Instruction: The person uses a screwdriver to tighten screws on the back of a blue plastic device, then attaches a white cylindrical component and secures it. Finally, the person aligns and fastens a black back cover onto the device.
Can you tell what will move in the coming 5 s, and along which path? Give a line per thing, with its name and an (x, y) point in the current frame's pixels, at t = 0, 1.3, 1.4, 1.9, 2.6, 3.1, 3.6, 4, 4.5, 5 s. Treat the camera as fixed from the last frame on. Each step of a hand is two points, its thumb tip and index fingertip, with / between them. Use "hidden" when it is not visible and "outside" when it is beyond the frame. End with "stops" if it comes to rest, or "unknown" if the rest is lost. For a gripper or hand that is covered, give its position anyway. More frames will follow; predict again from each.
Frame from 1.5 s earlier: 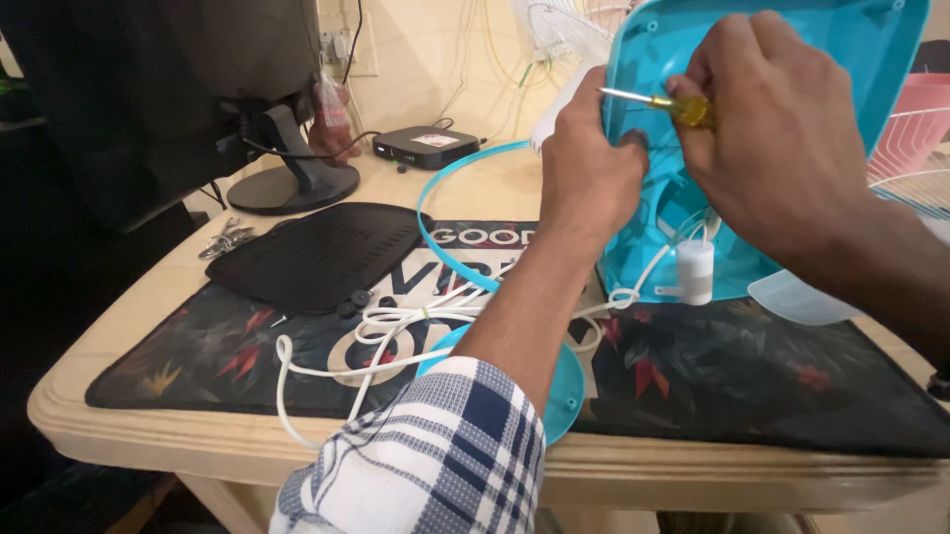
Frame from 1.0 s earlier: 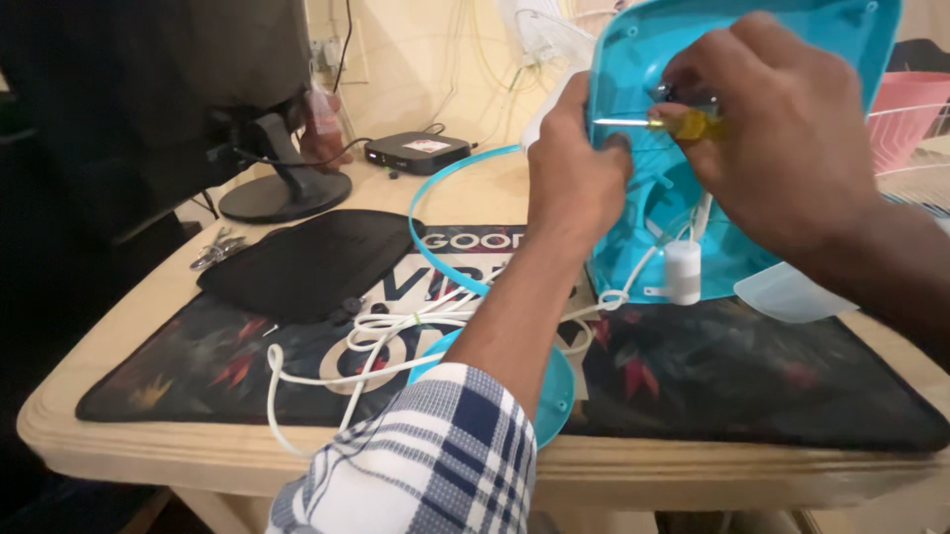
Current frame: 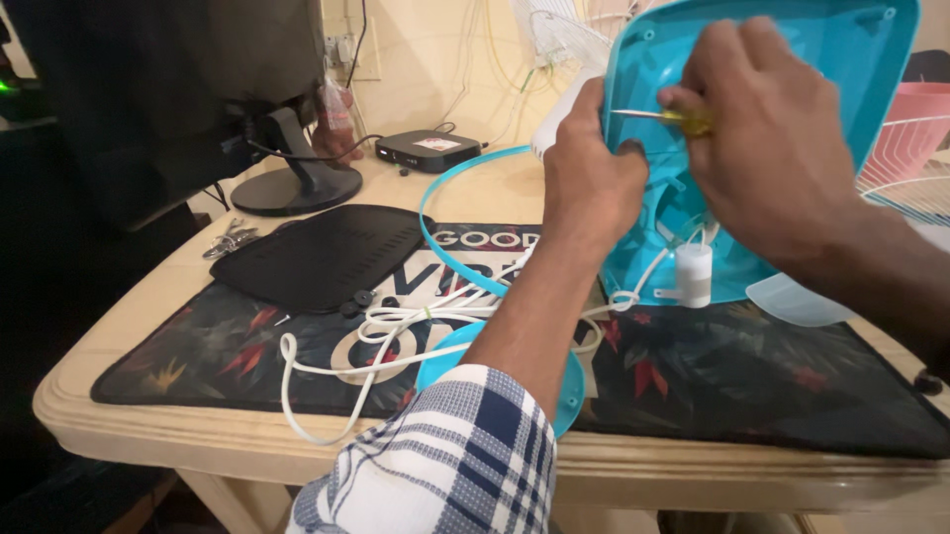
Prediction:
yellow-handled screwdriver: (683, 119) (700, 140) (702, 127) (680, 124) (832, 153) (790, 129) (772, 139) (771, 138) (765, 124) (757, 129)
left hand: (632, 143)/(620, 85) (633, 147)/(617, 87) (634, 142)/(622, 93) (629, 150)/(619, 92) (665, 86)/(637, 92) (635, 18)/(648, 71) (634, 20)/(645, 79) (636, 21)/(658, 56) (633, 27)/(644, 37) (637, 23)/(644, 69)
right hand: (671, 91)/(702, 86) (677, 109)/(691, 84) (681, 105)/(698, 91) (679, 97)/(705, 99) (813, 193)/(821, 137) (815, 139)/(793, 136) (793, 146)/(770, 143) (787, 146)/(770, 143) (772, 133)/(779, 114) (780, 124)/(772, 160)

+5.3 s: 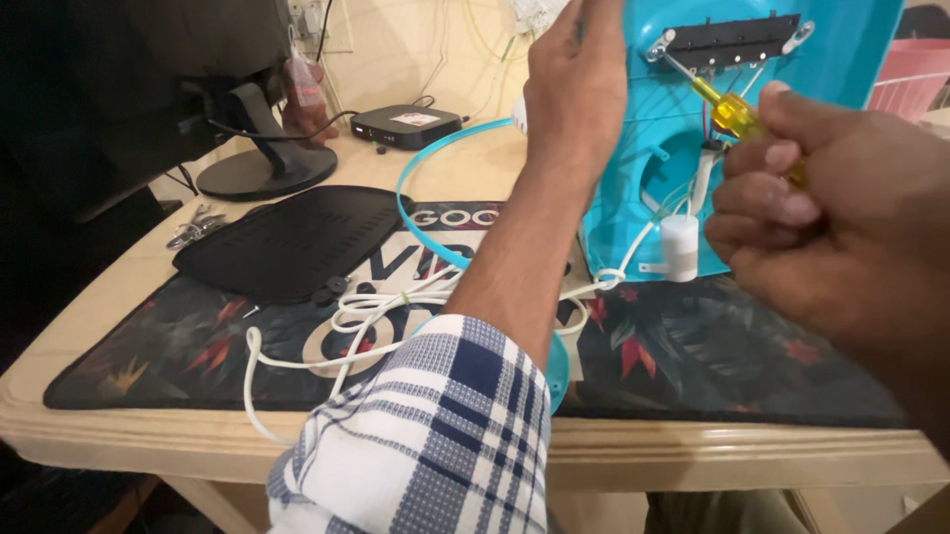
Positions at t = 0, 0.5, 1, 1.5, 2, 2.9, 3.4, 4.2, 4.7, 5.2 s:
yellow-handled screwdriver: (733, 114) (757, 80) (726, 87) (729, 108) (728, 91) (743, 104) (707, 74) (737, 110) (742, 94) (748, 84)
left hand: outside/(621, 23) outside/(614, 3) outside/(612, 9) outside/(619, 14) outside/(617, 21) outside outside outside outside outside
right hand: (761, 83)/(770, 121) (733, 76)/(762, 82) (744, 85)/(726, 98) (759, 72)/(746, 119) (704, 99)/(727, 73) (741, 64)/(758, 101) (696, 70)/(732, 89) (750, 75)/(749, 112) (722, 119)/(727, 88) (738, 111)/(770, 88)

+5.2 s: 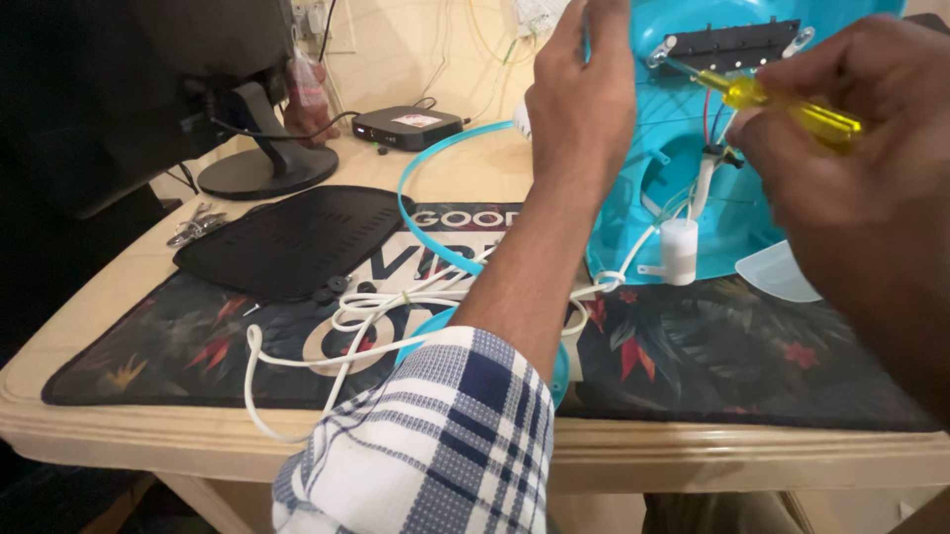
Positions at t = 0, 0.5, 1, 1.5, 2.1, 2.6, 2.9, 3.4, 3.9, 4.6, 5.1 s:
yellow-handled screwdriver: (750, 95) (743, 84) (739, 113) (705, 108) (764, 98) (757, 99) (756, 98) (754, 86) (758, 73) (736, 106) (706, 90)
left hand: outside/(617, 1) outside/(618, 5) outside/(618, 8) outside/(622, 26) outside/(611, 20) outside/(623, 34) outside/(624, 39) outside/(622, 44) outside/(615, 36) outside/(624, 45) outside/(624, 42)
right hand: (741, 121)/(771, 99) (742, 90)/(752, 78) (776, 94)/(793, 133) (720, 131)/(750, 114) (809, 89)/(804, 96) (792, 99)/(788, 106) (795, 102)/(791, 105) (776, 91)/(784, 80) (807, 38)/(793, 91) (727, 110)/(772, 92) (718, 113)/(759, 132)

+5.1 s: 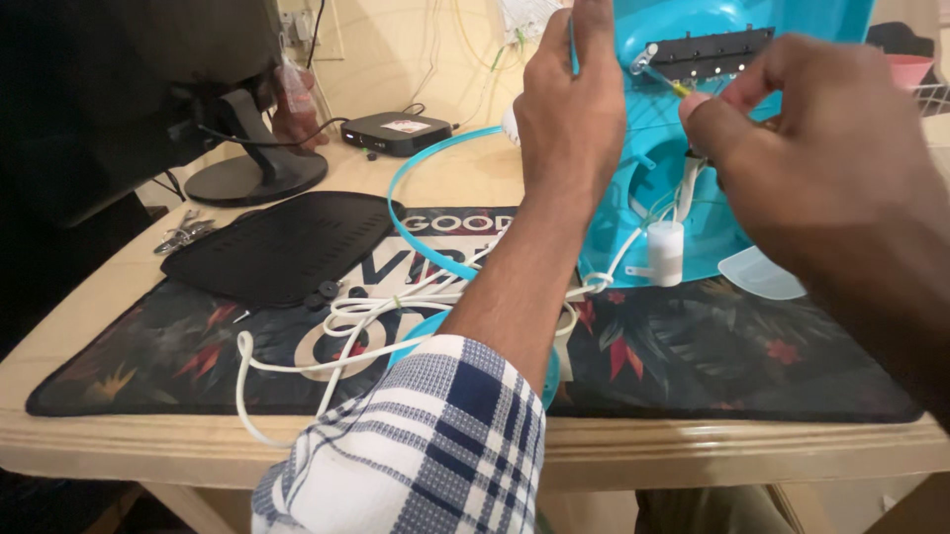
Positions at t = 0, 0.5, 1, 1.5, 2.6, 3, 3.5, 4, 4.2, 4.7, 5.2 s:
yellow-handled screwdriver: (686, 93) (695, 115) (709, 122) (700, 97) (707, 119) (711, 94) (692, 93) (700, 114) (710, 116) (721, 89) (678, 83)
left hand: outside/(607, 47) outside/(606, 19) outside/(602, 26) (588, 4)/(595, 17) outside/(606, 52) outside/(604, 51) outside/(603, 51) outside/(604, 49) (584, 2)/(601, 55) outside/(601, 58) (572, 4)/(595, 47)
right hand: (698, 116)/(738, 134) (717, 90)/(684, 117) (700, 148)/(725, 149) (695, 97)/(708, 109) (701, 113)/(706, 146) (702, 100)/(701, 82) (718, 96)/(691, 118) (714, 94)/(677, 123) (715, 110)/(717, 116) (694, 103)/(705, 73) (691, 85)/(715, 89)

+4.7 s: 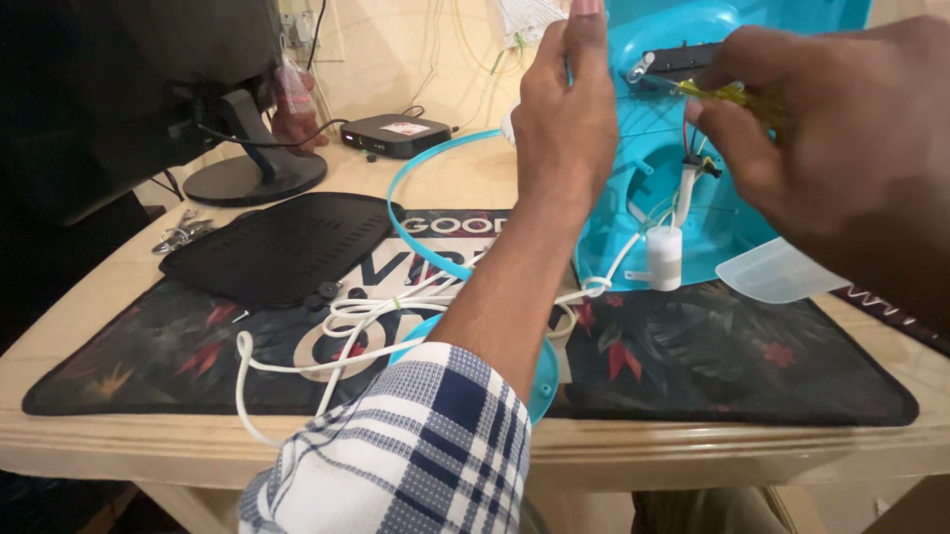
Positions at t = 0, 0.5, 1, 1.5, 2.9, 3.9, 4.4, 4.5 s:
yellow-handled screwdriver: (720, 96) (678, 90) (677, 128) (732, 117) (732, 110) (681, 90) (674, 108) (674, 111)
left hand: (588, 5)/(602, 65) (576, 12)/(596, 53) (586, 7)/(597, 53) (588, 17)/(599, 67) (620, 79)/(594, 42) (587, 115)/(587, 38) (592, 110)/(590, 35) (588, 112)/(590, 45)
right hand: (694, 110)/(705, 81) (690, 92)/(714, 96) (676, 99)/(679, 133) (748, 127)/(732, 96) (723, 129)/(729, 92) (699, 88)/(687, 80) (697, 107)/(658, 116) (705, 113)/(662, 120)

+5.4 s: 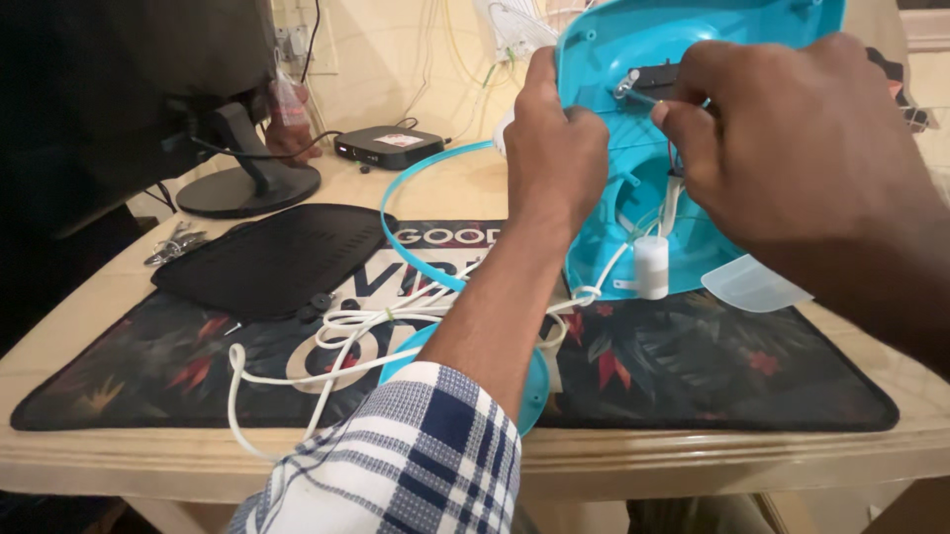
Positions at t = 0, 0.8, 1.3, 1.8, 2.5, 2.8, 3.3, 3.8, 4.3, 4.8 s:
blue plastic fan base: (687, 145) (693, 145) (688, 146) (690, 145) (701, 144) (686, 146) (592, 142) (579, 154) stops
yellow-handled screwdriver: (656, 102) (688, 142) (657, 106) (661, 111) (791, 160) (794, 161) (800, 162) (806, 164) (625, 283) (606, 309)
left hand: (573, 115)/(573, 53) (575, 114)/(567, 48) (575, 123)/(564, 54) (580, 122)/(576, 55) (585, 103)/(565, 71) (577, 191)/(571, 168) (500, 174)/(500, 159) (466, 222)/(448, 200) (250, 307)/(248, 286) (241, 337)/(230, 342)
right hand: (666, 109)/(677, 103) (693, 109)/(683, 139) (659, 118)/(690, 123) (657, 106)/(674, 142) (764, 131)/(754, 150) (869, 96)/(877, 114) (741, 112)/(721, 149) (770, 173)/(764, 158) (620, 309)/(614, 270) (607, 330)/(600, 308)

